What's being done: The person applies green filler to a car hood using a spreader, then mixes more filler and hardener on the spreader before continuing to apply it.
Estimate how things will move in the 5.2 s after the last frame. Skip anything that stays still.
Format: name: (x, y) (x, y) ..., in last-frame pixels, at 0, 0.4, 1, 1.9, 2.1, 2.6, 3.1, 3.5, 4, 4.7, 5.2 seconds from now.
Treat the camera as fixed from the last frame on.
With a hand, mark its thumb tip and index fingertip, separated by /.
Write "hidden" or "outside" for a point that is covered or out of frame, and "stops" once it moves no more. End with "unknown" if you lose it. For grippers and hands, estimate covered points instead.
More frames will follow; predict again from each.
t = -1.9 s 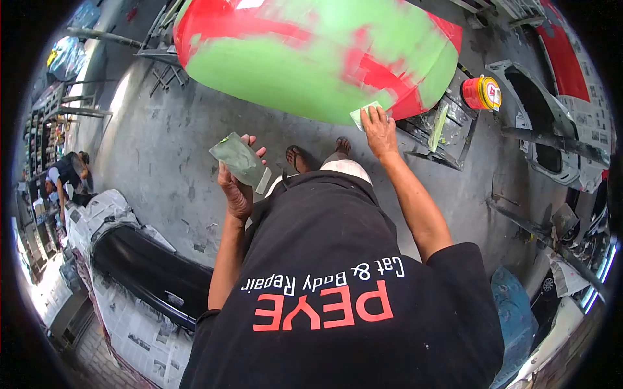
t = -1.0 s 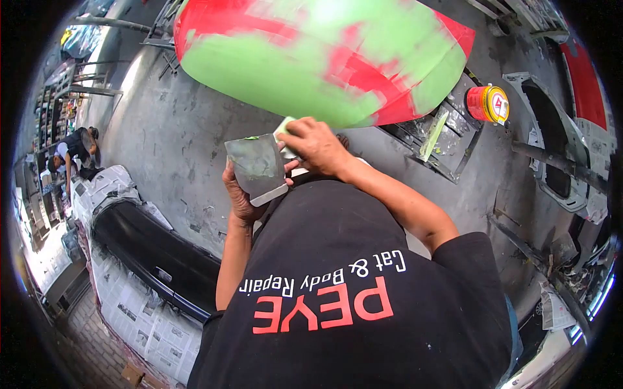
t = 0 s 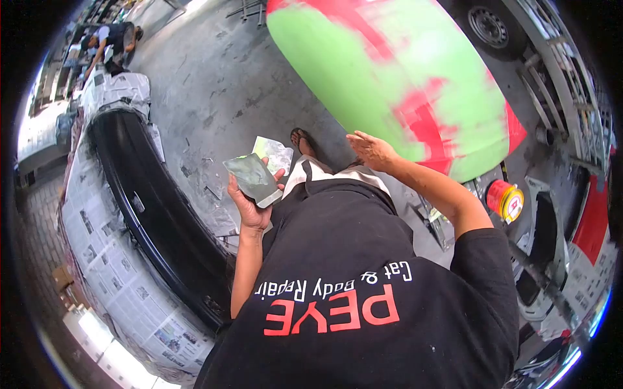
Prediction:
grey metal spreader with handle strip: (253, 179) (220, 145) (175, 136) (175, 110) (173, 112) (180, 99) (175, 91) (169, 87) (169, 89) (158, 66) (149, 75)
green-smeared filler spreader: (274, 155) (235, 121) (187, 114) (189, 88) (188, 90) (196, 79) (194, 71) (190, 65) (190, 67) (209, 42) (147, 63)
left hand: (226, 175)/(253, 156) (195, 143)/(221, 127) (156, 136)/(178, 123) (156, 108)/(180, 96) (154, 109)/(178, 99) (162, 95)/(187, 85) (156, 85)/(183, 77) (150, 81)/(178, 70) (149, 83)/(178, 71) (135, 65)/(175, 42) (136, 82)/(156, 56)
right hand: (364, 156)/(351, 142) (326, 112)/(313, 95) (271, 33)/(268, 19) (294, 59)/(295, 50) (279, 40)/(279, 30) (294, 108)/(292, 99) (262, 72)/(268, 52) (266, 46)/(279, 27) (240, 91)/(245, 84) (216, 57)/(206, 38) (155, 75)/(140, 58)

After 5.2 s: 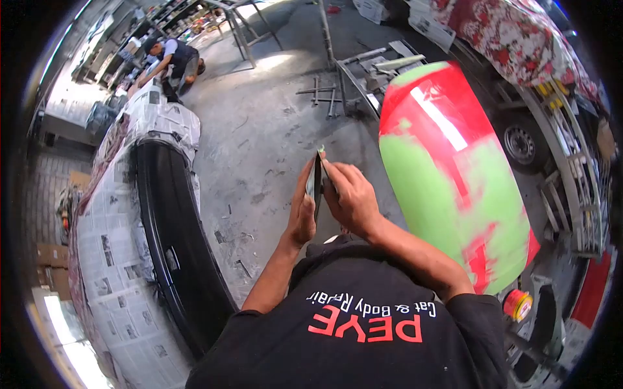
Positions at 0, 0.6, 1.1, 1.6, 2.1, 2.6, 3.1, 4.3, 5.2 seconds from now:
grey metal spreader with handle strip: (314, 185) (308, 193) (314, 176) (325, 184) (336, 183) (348, 191) (358, 190) (359, 181) (349, 205)
green-smeared filler spreader: (324, 173) (329, 179) (311, 218) (337, 200) (351, 196) (370, 183) (372, 190) (355, 201) (363, 189)
left hand: (307, 191)/(317, 159) (296, 192)/(297, 172) (298, 179)/(318, 162) (324, 195)/(323, 158) (353, 205)/(341, 159) (361, 210)/(352, 163) (372, 211)/(357, 159) (339, 175)/(370, 172) (352, 201)/(360, 173)
right hand: (327, 192)/(321, 164) (329, 180)/(328, 163) (319, 228)/(302, 203) (339, 205)/(332, 187) (353, 205)/(348, 186) (363, 201)/(359, 182) (370, 202)/(366, 183) (362, 222)/(357, 186) (371, 210)/(362, 178)

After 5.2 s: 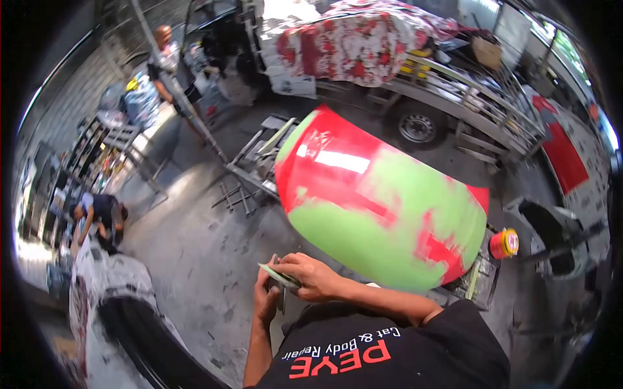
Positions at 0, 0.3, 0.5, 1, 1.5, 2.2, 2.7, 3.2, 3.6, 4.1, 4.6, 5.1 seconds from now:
grey metal spreader with handle strip: (280, 292) (279, 301) (272, 306) (266, 321) (324, 318) (459, 345) (483, 338) (503, 332) (515, 334) (525, 316) (535, 307) (537, 312)
green-smeared filler spreader: (279, 275) (272, 275) (267, 276) (274, 297) (330, 289) (468, 336) (517, 317) (516, 301) (522, 317) (520, 302) (527, 290) (534, 310)
left hand: (276, 289)/(277, 261) (251, 268)/(285, 258) (248, 264)/(289, 261) (249, 284)/(292, 288) (317, 278)/(344, 270) (470, 327)/(461, 338) (516, 323)/(509, 328) (518, 304)/(513, 299) (525, 322)/(524, 312) (524, 301)/(520, 293) (529, 293)/(522, 295) (539, 308)/(537, 306)
right hand: (297, 286)/(274, 268) (288, 287)/(274, 265) (273, 302)/(266, 266) (293, 283)/(296, 284) (349, 315)/(345, 312) (479, 331)/(477, 325) (483, 346)/(480, 346) (499, 343)/(507, 335) (514, 334)/(514, 326) (523, 324)/(524, 315) (528, 319)/(537, 305) (531, 316)/(540, 307)

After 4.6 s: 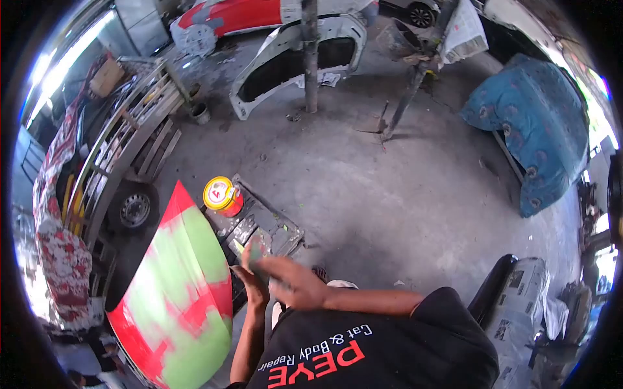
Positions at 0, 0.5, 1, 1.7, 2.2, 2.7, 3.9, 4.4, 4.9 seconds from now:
grey metal spreader with handle strip: (261, 261) (288, 234) (254, 264) (242, 185) (237, 185) (205, 244) (241, 191) (262, 212) (270, 212)
green-smeared filler spreader: (240, 252) (273, 254) hidden hidden (233, 172) (249, 197) (235, 152) (212, 197) hidden
yellow-rimmed filler can lid: (218, 193) (218, 193) (218, 193) (218, 193) (218, 193) (218, 193) (215, 196) (237, 228) (246, 230)
left hand: (234, 270)/(257, 242) (269, 250)/(279, 229) (235, 249)/(265, 250) (212, 181)/(246, 167) (217, 188)/(225, 179) (198, 239)/(189, 242) (228, 184)/(205, 216) (239, 210)/(237, 251) unknown
right hand: (275, 282)/(262, 254) (285, 255)/(284, 225) (254, 247)/(260, 221) (280, 175)/(279, 172) (268, 177)/(246, 155) (260, 197)/(244, 197) (234, 148)/(235, 151) (215, 190)/(216, 192) (223, 206)/(227, 208)

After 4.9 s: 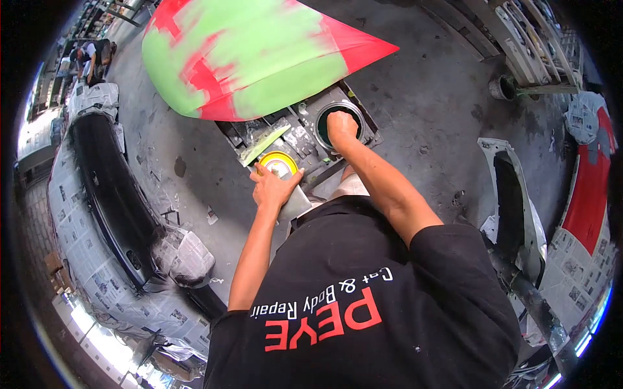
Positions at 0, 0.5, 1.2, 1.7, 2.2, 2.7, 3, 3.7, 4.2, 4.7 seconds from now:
grey metal spreader with handle strip: (294, 202) (291, 210) (295, 200) (313, 184) (346, 157) (345, 160) (338, 161) (269, 203) (217, 239) (187, 252)
green-smeared filler spreader: hidden hidden hidden (366, 123) (415, 136) (413, 139) (398, 147) (303, 194) (232, 193) (236, 238)
yellow-rimmed filler can lid: (277, 167) (273, 179) (277, 168) (300, 147) (342, 120) (344, 123) (340, 133) stops
right hand: (336, 122)/(336, 123) (334, 126)/(333, 126) (340, 129)/(340, 127) (377, 129)/(367, 120) (424, 147)/(421, 136) (424, 150)/(422, 138) (412, 156)/(408, 144) (336, 208)/(310, 205) (270, 206)/(238, 205) (255, 246)/(245, 232)

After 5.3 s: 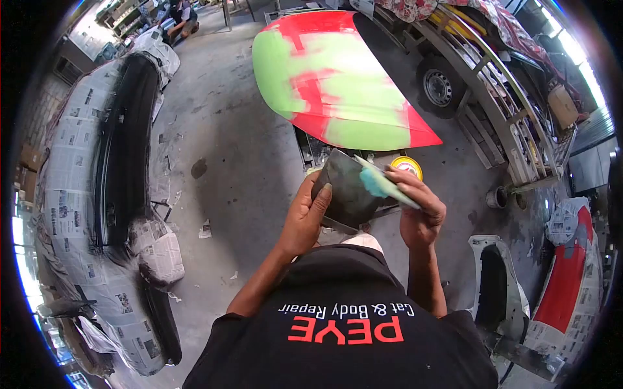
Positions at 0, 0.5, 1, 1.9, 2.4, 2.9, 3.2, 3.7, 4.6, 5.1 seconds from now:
grey metal spreader with handle strip: (347, 192) (368, 164) (364, 172) (377, 169) (406, 174) (412, 180) stops
green-smeared filler spreader: (386, 183) (408, 151) (372, 141) (374, 142) (421, 156) (426, 162) (427, 162) (423, 161) hidden hidden
white and yellow hardener tube: hidden hidden (395, 165) (427, 142) (441, 127) (441, 137) (441, 137) (444, 138) (439, 153) (438, 157)
left hand: (329, 189)/(333, 173) (344, 160)/(346, 144) (356, 170)/(346, 159) (362, 170)/(357, 162) (396, 175)/(389, 164) (402, 179)/(395, 169) (404, 180)/(396, 169) (400, 180)/(392, 167) (402, 183)/(393, 172) (403, 182)/(397, 171)
right hand: (403, 197)/(399, 180) (419, 162)/(414, 149) (402, 165)/(394, 154) (427, 144)/(422, 139) (434, 138)/(426, 127) (430, 145)/(426, 137) (430, 145)/(426, 137) (430, 150)/(427, 139) (426, 153)/(428, 147) (431, 155)/(427, 146)

